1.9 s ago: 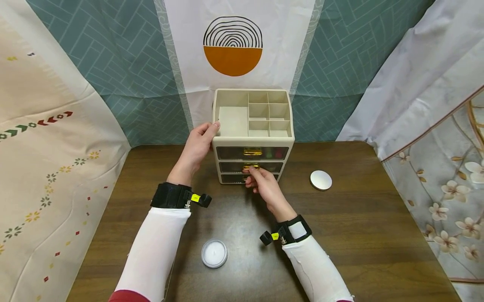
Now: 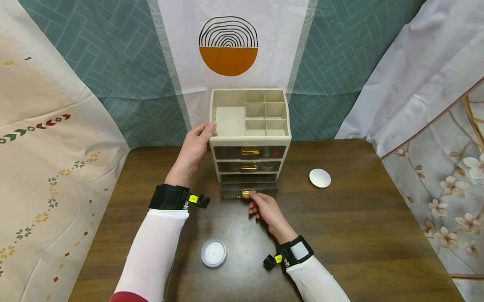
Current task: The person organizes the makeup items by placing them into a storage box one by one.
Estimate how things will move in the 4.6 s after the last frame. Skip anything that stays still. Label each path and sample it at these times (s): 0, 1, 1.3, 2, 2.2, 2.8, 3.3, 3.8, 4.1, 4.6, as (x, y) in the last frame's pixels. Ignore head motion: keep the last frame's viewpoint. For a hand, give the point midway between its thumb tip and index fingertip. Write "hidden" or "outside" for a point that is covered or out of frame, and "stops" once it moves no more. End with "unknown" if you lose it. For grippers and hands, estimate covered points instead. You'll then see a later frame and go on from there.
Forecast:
clear drawer with gold handle: (248, 189) (248, 200) stops
right hand: (245, 196) (245, 215) (245, 216) (247, 219) (253, 218) (289, 212) (323, 182) (314, 175) (314, 179) (317, 180)

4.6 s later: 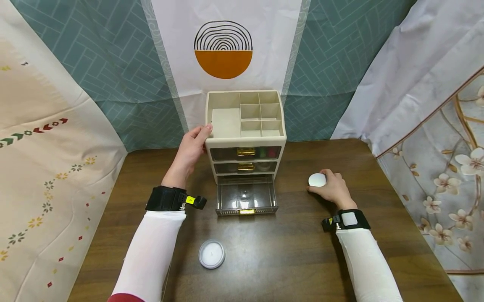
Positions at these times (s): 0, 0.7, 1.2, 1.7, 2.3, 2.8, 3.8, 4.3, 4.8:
round mirrored silver compact: (318, 180) (318, 181) (317, 182) (313, 185) (297, 187) (277, 190) (254, 192) (255, 196) (256, 198)
right hand: (314, 180) (314, 181) (313, 181) (309, 184) (290, 186) (270, 189) (248, 195) (252, 198) (251, 199)

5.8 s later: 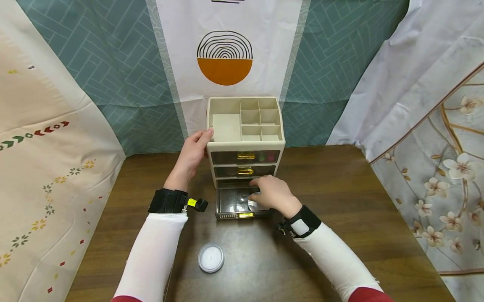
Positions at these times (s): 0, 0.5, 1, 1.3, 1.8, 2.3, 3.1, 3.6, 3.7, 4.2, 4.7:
left hand: (211, 134) (211, 135) (211, 135) (210, 135) (210, 136) (205, 139) (210, 228) (221, 262) (220, 264) (216, 262) (216, 257)
right hand: (247, 192) (274, 168) (286, 138) (280, 136) stops

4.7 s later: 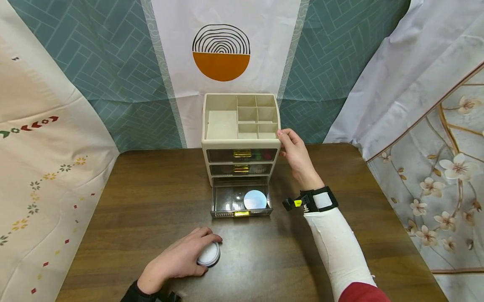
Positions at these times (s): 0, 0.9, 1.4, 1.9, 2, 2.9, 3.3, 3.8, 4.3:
round clear jar of white powder: (207, 253) (213, 219) (226, 194) (229, 197) (229, 198) (226, 203) stops
left hand: (211, 257) (219, 217) (231, 193) (230, 196) (230, 199) (226, 202) (235, 196) (251, 225) (251, 220)

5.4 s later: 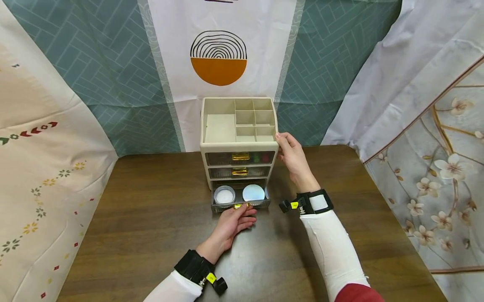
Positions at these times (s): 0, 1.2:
clear drawer with gold handle: (240, 197) (239, 183)
left hand: (247, 207) (244, 185)

